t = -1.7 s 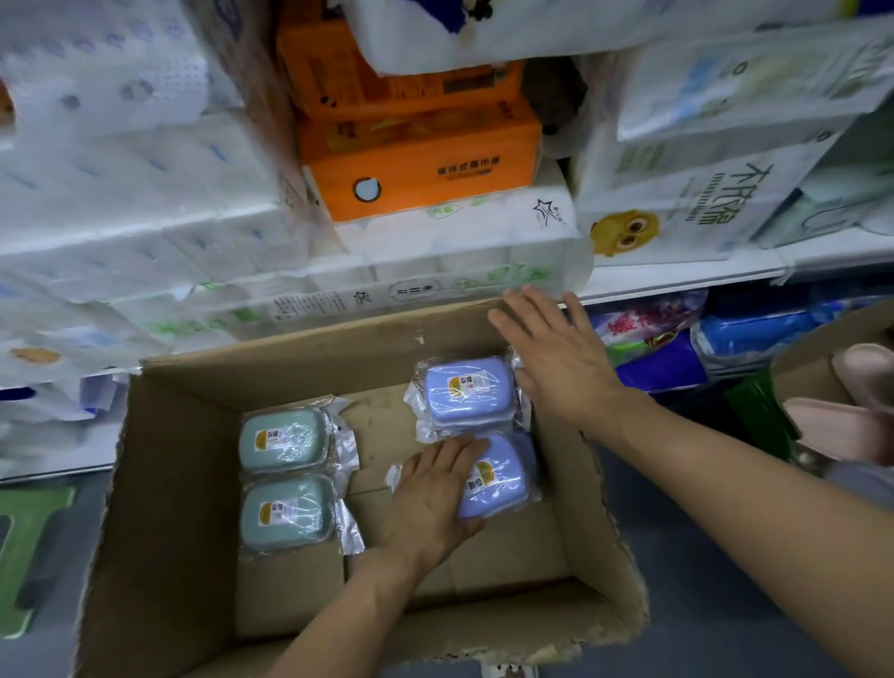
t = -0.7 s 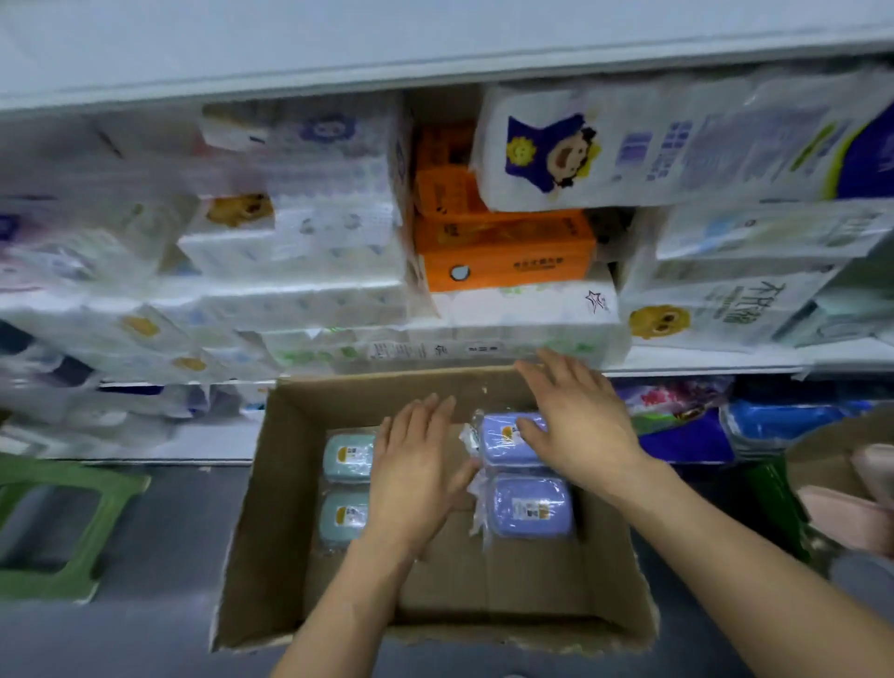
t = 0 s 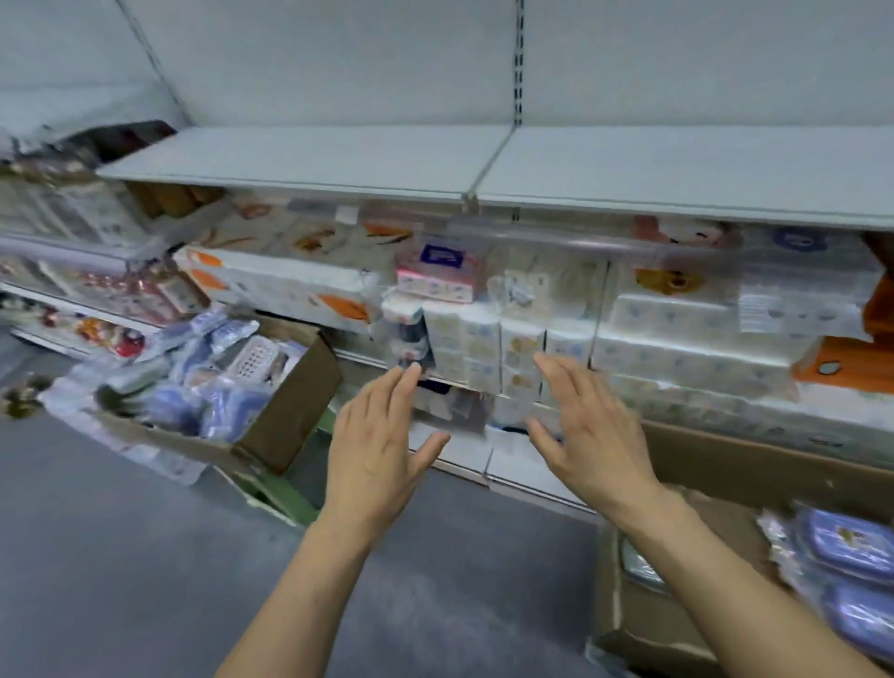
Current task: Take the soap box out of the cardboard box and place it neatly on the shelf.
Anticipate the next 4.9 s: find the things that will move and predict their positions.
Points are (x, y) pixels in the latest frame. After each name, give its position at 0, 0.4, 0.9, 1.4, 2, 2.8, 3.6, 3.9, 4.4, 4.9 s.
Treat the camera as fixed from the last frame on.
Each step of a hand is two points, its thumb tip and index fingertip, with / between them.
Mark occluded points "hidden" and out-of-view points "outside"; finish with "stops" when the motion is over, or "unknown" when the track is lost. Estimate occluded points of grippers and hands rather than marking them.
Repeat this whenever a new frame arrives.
wrapped blue soap box: hidden hidden (158, 393) (158, 393) (173, 385) (319, 367) (707, 482) (772, 483) (763, 508) (883, 577)
wrapped blue soap box: hidden hidden (246, 418) (246, 418) (236, 412) (401, 396) (863, 575) outside (853, 522) (864, 526)
left hand: (445, 431)/(412, 369) (233, 406)/(212, 365) (175, 390)/(155, 362) (178, 413)/(148, 381) (181, 407)/(175, 366) (331, 402)/(332, 330) (702, 519)/(703, 418) (767, 525)/(746, 429) (763, 549)/(734, 473) (876, 619)/(835, 528)
right hand: (528, 422)/(539, 357) (322, 357)/(326, 308) (237, 365)/(249, 339) (222, 408)/(256, 377) (205, 409)/(254, 380) (361, 393)/(415, 359) (831, 598)/outside (893, 583)/outside (870, 544)/(832, 480) outside

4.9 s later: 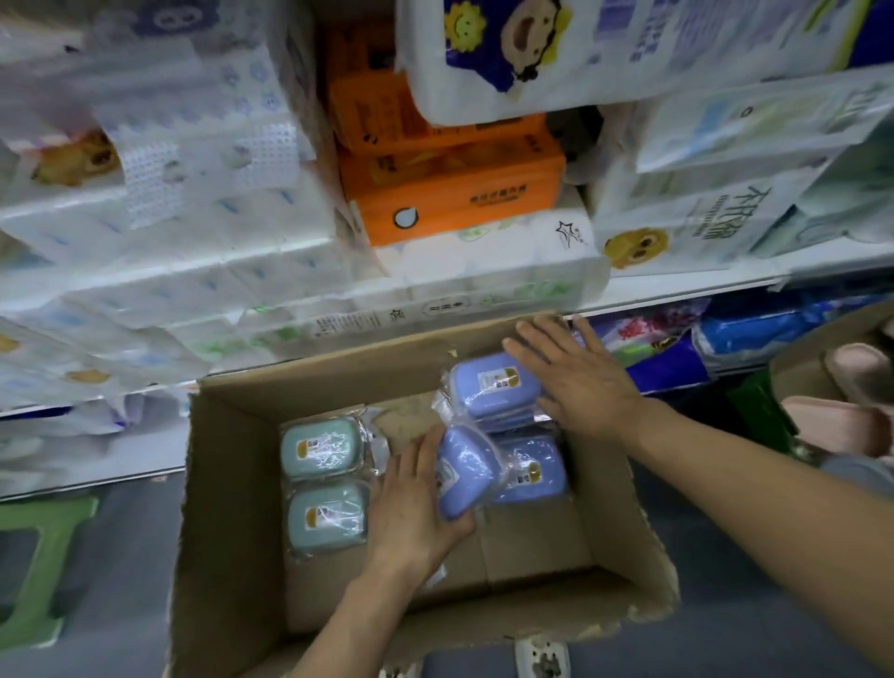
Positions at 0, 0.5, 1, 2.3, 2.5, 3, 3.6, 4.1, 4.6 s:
wrapped blue soap box: (465, 471) (536, 457) (514, 474) stops
left hand: (477, 510)/(439, 420) (542, 489)/(547, 414) (467, 483)/(403, 406) outside outside outside outside outside outside
right hand: (540, 396)/(510, 335) (579, 411)/(563, 346) (531, 425)/(518, 351) outside outside outside outside outside outside

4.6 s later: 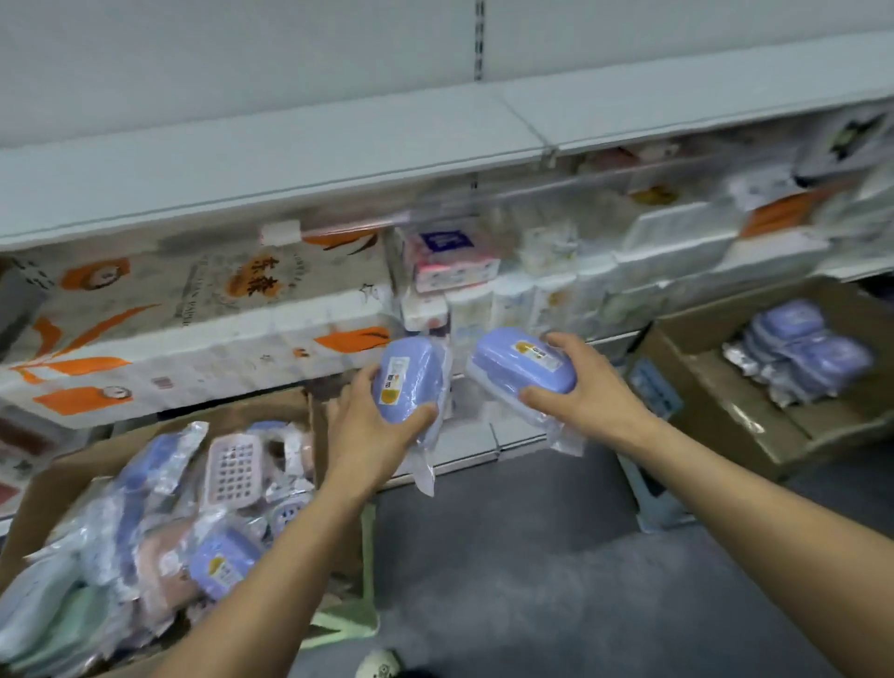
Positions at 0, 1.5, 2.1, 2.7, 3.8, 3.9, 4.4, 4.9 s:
wrapped blue soap box: (835, 358) (835, 358) (835, 358) (835, 358) (835, 358) (835, 358) (874, 380) (888, 379)
wrapped blue soap box: (411, 380) (816, 318) (876, 346) outside stops
wrapped blue soap box: (524, 365) (804, 312) (797, 314) stops
left hand: (432, 407)/(385, 371) (831, 334)/(789, 301) (893, 366)/(851, 333) outside (851, 408)/(845, 414) (833, 396)/(799, 393) (859, 393)/(837, 374) outside/(853, 378)
right hand: (521, 391)/(543, 338) (848, 319)/(816, 287) (853, 310)/(827, 281) outside/(869, 307) stops

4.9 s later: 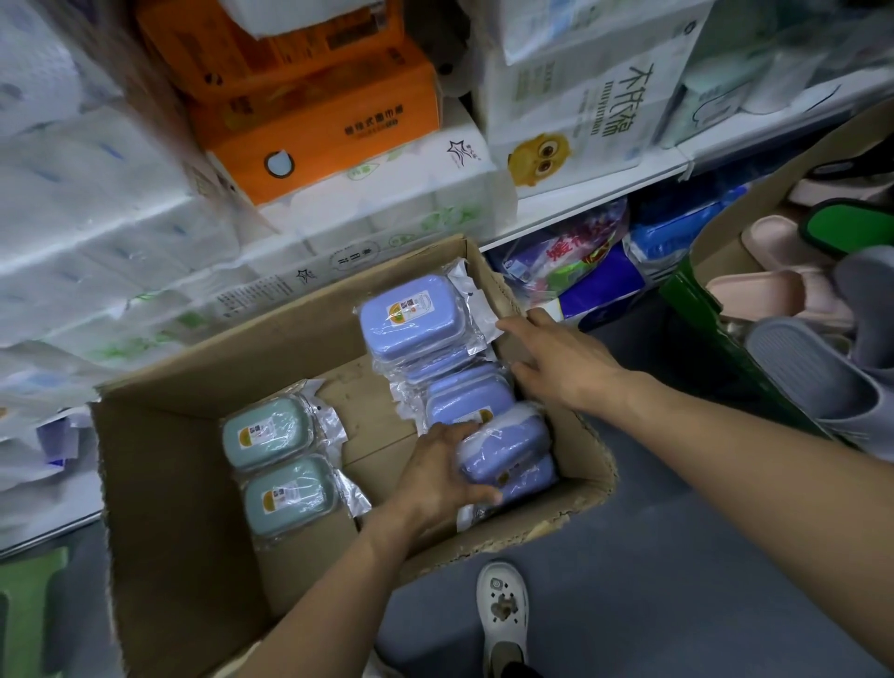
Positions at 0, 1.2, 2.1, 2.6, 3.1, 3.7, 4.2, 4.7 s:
wrapped blue soap box: (501, 445) (514, 471) stops
left hand: (502, 492)/(482, 426) (238, 448)/(207, 375) unknown
right hand: (517, 358)/(500, 316) (338, 374)/(333, 294) unknown

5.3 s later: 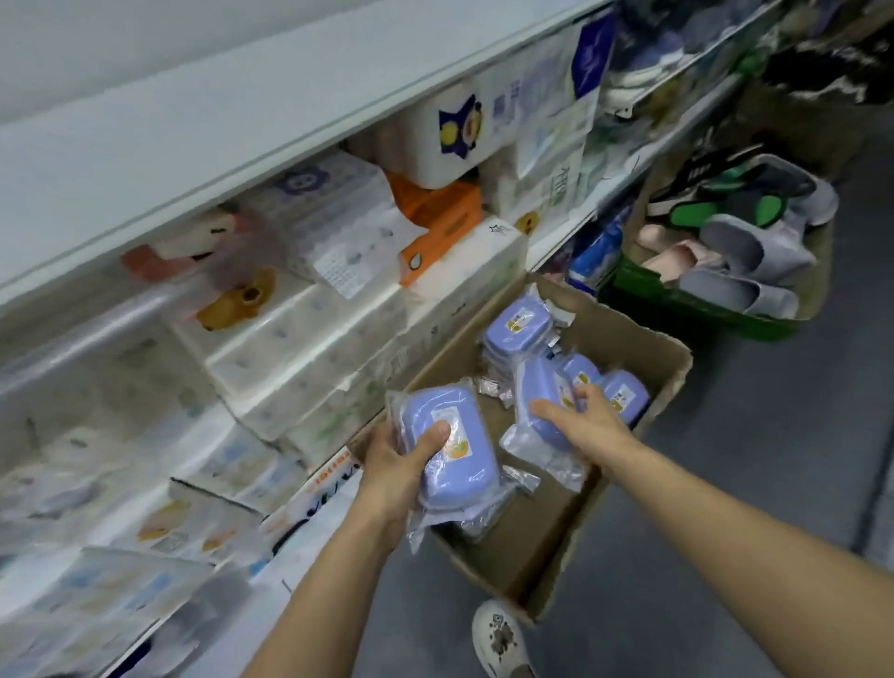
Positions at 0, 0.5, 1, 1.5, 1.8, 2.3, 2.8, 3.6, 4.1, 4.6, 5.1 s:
wrapped blue soap box: (450, 446) (493, 382) (527, 375) (611, 383) (628, 398) (621, 396) stops
wrapped blue soap box: (546, 403) (567, 358) stops
left hand: (452, 426)/(430, 416) (496, 361)/(471, 370) (526, 357)/(502, 358) (620, 368)/(588, 359) (628, 381)/(608, 364) (601, 352)/(555, 325) outside unknown
right hand: (530, 397)/(569, 387) (551, 350)/(600, 353) (602, 307)/(601, 284) (615, 319)/(593, 306) (625, 319)/(599, 308) (614, 305)/(585, 283) (495, 610)/(430, 479) unknown

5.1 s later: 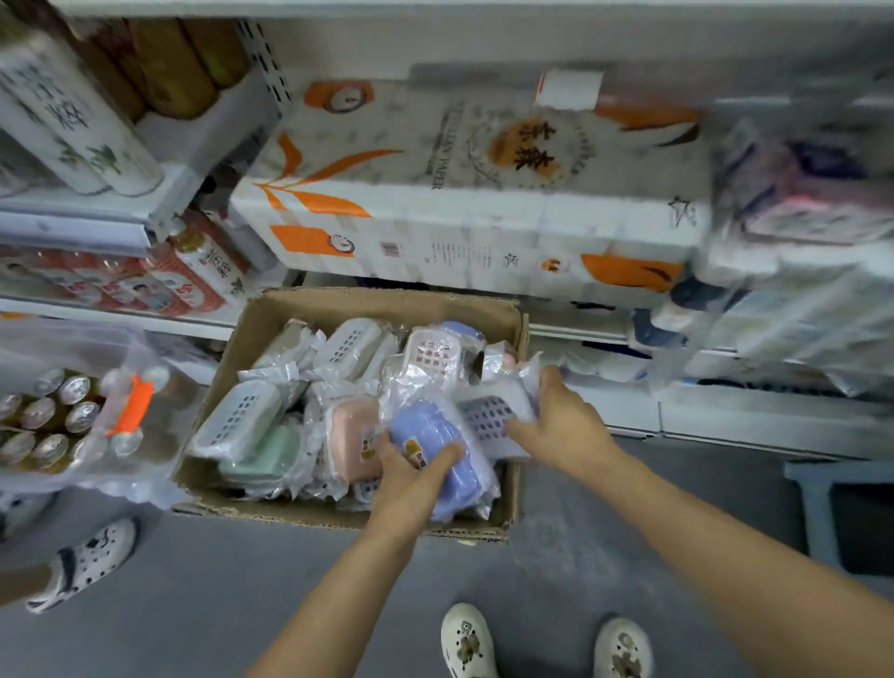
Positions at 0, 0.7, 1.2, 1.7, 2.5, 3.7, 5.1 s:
wrapped blue soap box: (434, 456) outside outside outside outside outside hidden
wrapped blue soap box: (493, 419) outside outside outside outside outside hidden
left hand: (463, 441)/(400, 420) outside outside outside outside outside (458, 453)/(409, 430)
right hand: (505, 420)/(535, 383) outside outside outside outside outside (524, 369)/(506, 344)

